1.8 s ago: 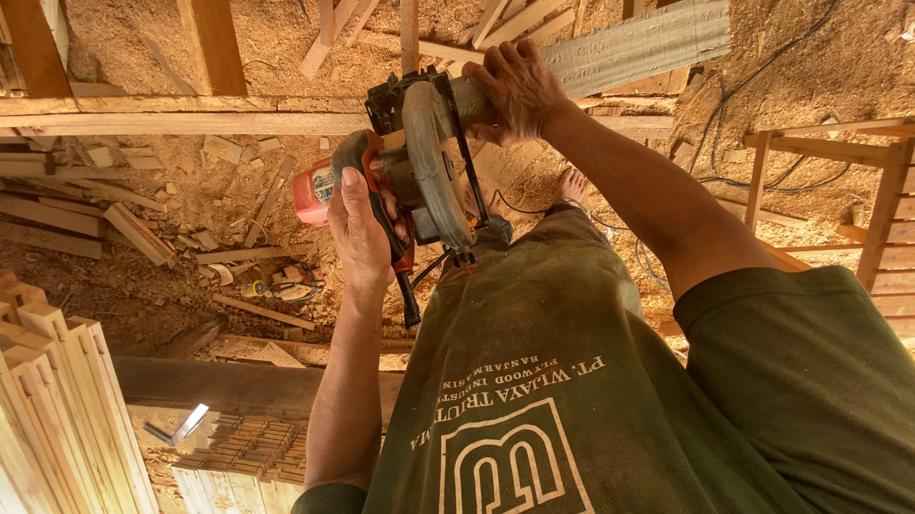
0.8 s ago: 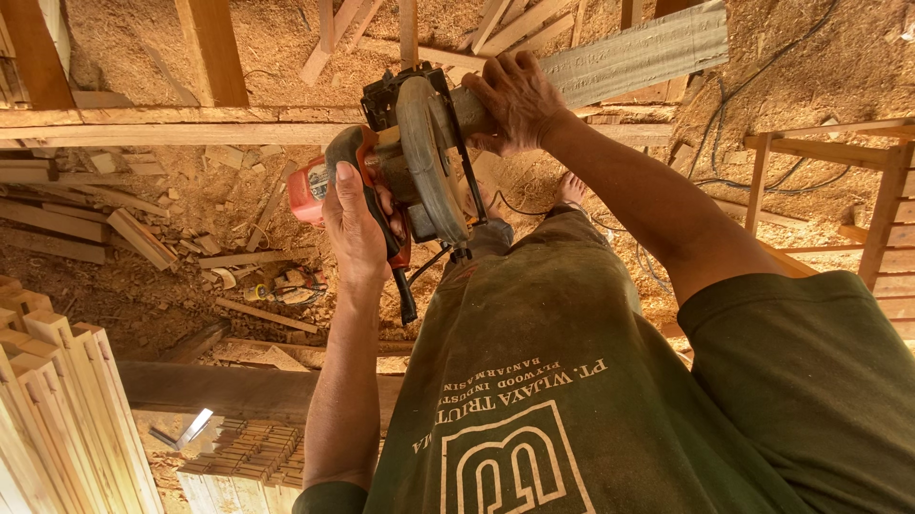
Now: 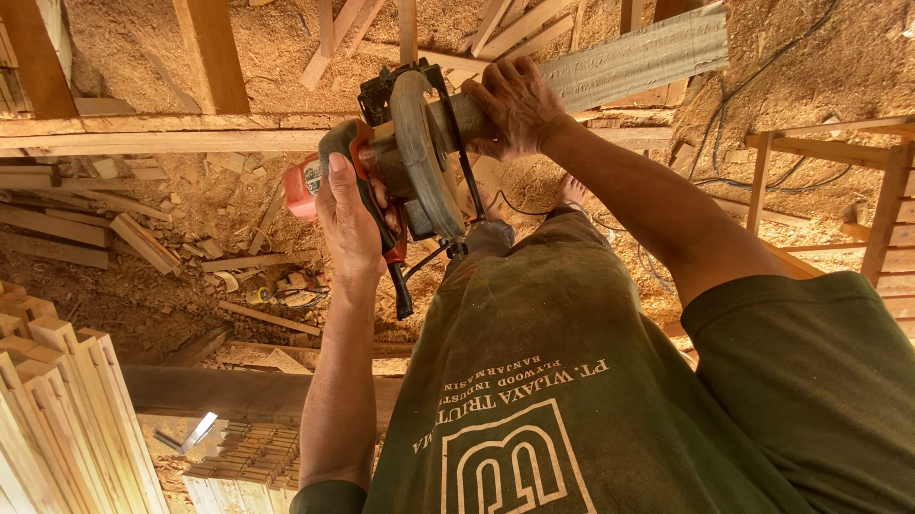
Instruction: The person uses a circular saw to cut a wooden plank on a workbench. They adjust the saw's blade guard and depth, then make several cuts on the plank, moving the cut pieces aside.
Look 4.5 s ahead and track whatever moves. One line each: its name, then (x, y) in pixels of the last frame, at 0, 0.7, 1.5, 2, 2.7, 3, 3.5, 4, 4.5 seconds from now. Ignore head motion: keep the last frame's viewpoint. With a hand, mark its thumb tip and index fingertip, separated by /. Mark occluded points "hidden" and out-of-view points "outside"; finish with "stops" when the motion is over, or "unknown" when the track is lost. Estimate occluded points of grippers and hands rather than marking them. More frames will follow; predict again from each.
red and grey circular saw: (395, 168) (389, 151) (371, 107) (398, 199) (339, 290) (344, 286) (349, 294) (363, 297) (373, 297)
short pale wooden plank: (586, 80) (586, 79) (582, 79) (587, 78) (562, 86) (557, 90) (512, 138) (543, 183) (526, 188)
left hand: (336, 161)/(362, 141) (326, 133)/(362, 131) (295, 87)/(338, 89) (323, 203)/(349, 171) (278, 318)/(294, 282) (290, 312)/(309, 275) (298, 310)/(321, 278) (308, 313)/(327, 279) (315, 317)/(334, 282)
right hand: (474, 153)/(465, 91) (468, 154)/(466, 90) (472, 153)/(469, 91) (473, 150)/(467, 87) (433, 47)/outside (512, 135)/(497, 46) (518, 185)/(512, 89) (527, 210)/(524, 132) (530, 242)/(524, 144)

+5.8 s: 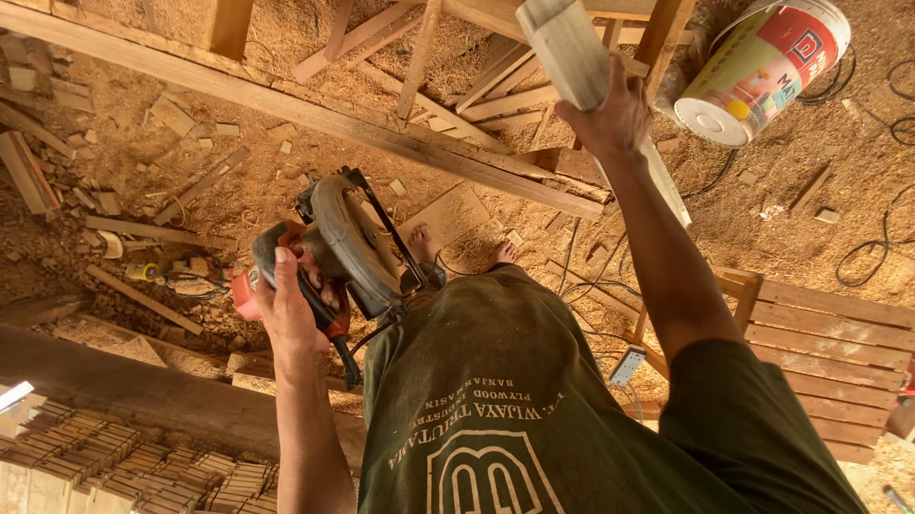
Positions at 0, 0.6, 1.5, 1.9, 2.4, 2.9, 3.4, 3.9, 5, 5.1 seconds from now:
red and grey circular saw: (332, 257) (391, 248) (432, 195) (447, 135) (453, 82) (446, 75) (442, 46) (433, 21) (442, 29) (444, 31)
left hand: (280, 251)/(291, 236) (357, 253)/(342, 226) (407, 212)/(413, 210) (386, 144)/(390, 150) (390, 79)/(388, 84) (396, 75)/(410, 83) (373, 52)/(369, 70) (382, 3)/outside (395, 45)/(375, 2) (396, 48)/(373, 3)
right hand: (560, 112)/(620, 53) (583, 131)/(608, 107) (495, 258)/(495, 267) (504, 201)/(498, 215) (523, 140)/(528, 166) (496, 99)/(504, 129) (490, 91)/(502, 108) (488, 87)/(500, 92) (490, 85)/(500, 87) (492, 88)/(504, 95)

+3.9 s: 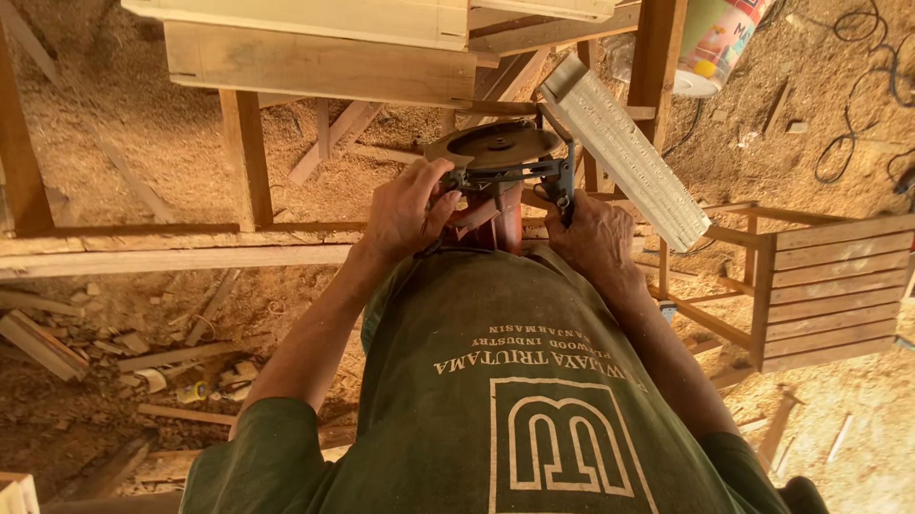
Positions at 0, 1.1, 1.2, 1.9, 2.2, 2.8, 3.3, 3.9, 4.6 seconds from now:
left hand: (457, 187)/(448, 162) (459, 199)/(429, 166) (459, 198)/(427, 167) (474, 192)/(441, 184) (470, 183)/(445, 190) (456, 167)/(441, 211) (457, 182)/(442, 177) (468, 193)/(446, 169) (460, 194)/(443, 173)
right hand: (553, 209)/(561, 205) (556, 207)/(560, 201) (556, 207)/(565, 206) (561, 210)/(569, 202) (558, 208)/(566, 201) (559, 208)/(567, 206) (549, 218)/(564, 206) (551, 244)/(577, 216) (557, 186)/(567, 166)

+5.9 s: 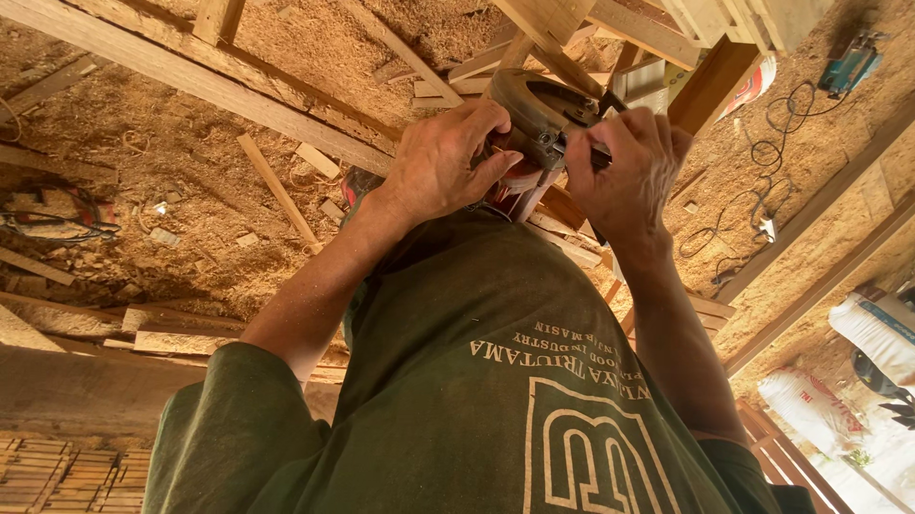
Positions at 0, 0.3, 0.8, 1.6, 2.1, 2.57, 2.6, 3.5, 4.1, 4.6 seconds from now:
left hand: (514, 158)/(499, 130) (530, 164)/(525, 118) (536, 161)/(536, 115) (538, 159)/(532, 118) (552, 129)/(517, 154) (547, 119)/(516, 162) (548, 119)/(516, 162) (545, 120)/(512, 161) (455, 127)/(448, 161) (456, 165)/(456, 180)
right hand: (573, 134)/(591, 146) (554, 157)/(582, 154) (542, 156)/(578, 164) (551, 152)/(579, 169) (547, 153)/(579, 166) (546, 151)/(573, 163) (546, 150)/(572, 164) (570, 140)/(581, 168) (592, 140)/(587, 136) (585, 152)/(593, 163)

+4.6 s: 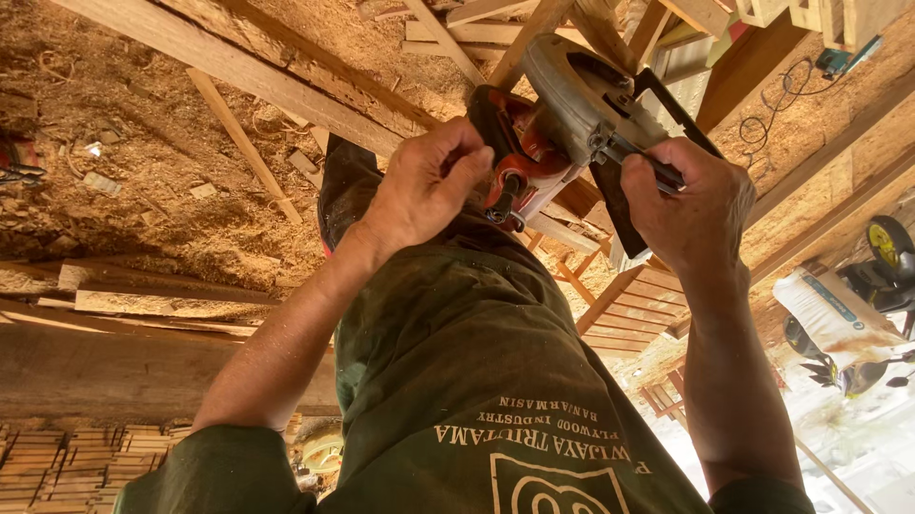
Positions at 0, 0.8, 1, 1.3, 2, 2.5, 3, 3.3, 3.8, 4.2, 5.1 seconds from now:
red and grey circular saw: (572, 126) (576, 125) (576, 125) (578, 127) (582, 126) (585, 125) (585, 125) (583, 124) (596, 122) (605, 122) (588, 139)
left hand: (480, 155)/(475, 171) (531, 161)/(529, 161) (529, 160)/(524, 163) (533, 158)/(524, 160) (544, 151)/(528, 151) (548, 152)/(529, 151) (551, 159)/(528, 152) (549, 160)/(526, 152) (599, 162)/(572, 123) (572, 142)/(594, 118) (574, 129)/(585, 103)
right hand: (635, 152)/(638, 164) (601, 149)/(625, 174) (598, 148)/(623, 171) (600, 148)/(627, 178) (595, 147)/(627, 181) (592, 149)/(630, 183) (592, 149)/(628, 181) (593, 147)/(627, 179) (590, 148)/(632, 179) (589, 156)/(631, 177) (588, 137)/(599, 139)

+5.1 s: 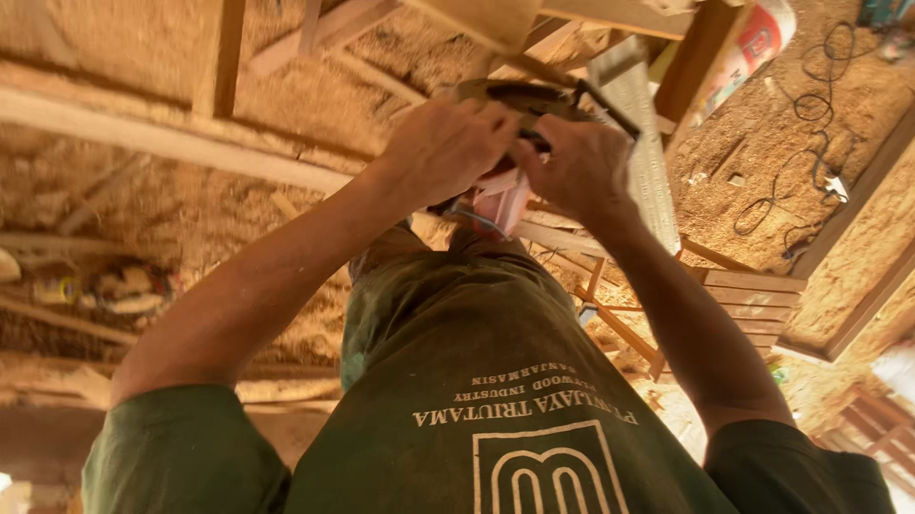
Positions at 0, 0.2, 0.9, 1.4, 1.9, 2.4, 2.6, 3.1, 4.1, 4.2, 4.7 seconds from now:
red and grey circular saw: (515, 143) (521, 148) (517, 157) (528, 151) (530, 163) (529, 166) (519, 163) (518, 172) (527, 171) (522, 165) (510, 161)
left hand: (495, 138)/(497, 117) (493, 132)/(491, 139) (472, 128)/(451, 150) (493, 148)/(448, 145) (479, 151)/(436, 136) (499, 153)/(451, 127) (501, 139)/(445, 124) (515, 142)/(461, 130) (535, 143)/(484, 136) (535, 141)/(485, 135) (458, 75)/(452, 108)
right hand: (516, 142)/(533, 142) (508, 142)/(532, 147) (495, 145)/(520, 153) (502, 150)/(527, 154) (557, 151)/(568, 146) (562, 139)/(573, 136) (563, 133)/(571, 128) (556, 122)/(562, 118) (560, 112)/(565, 107) (559, 113)/(565, 106) (560, 129)/(567, 126)

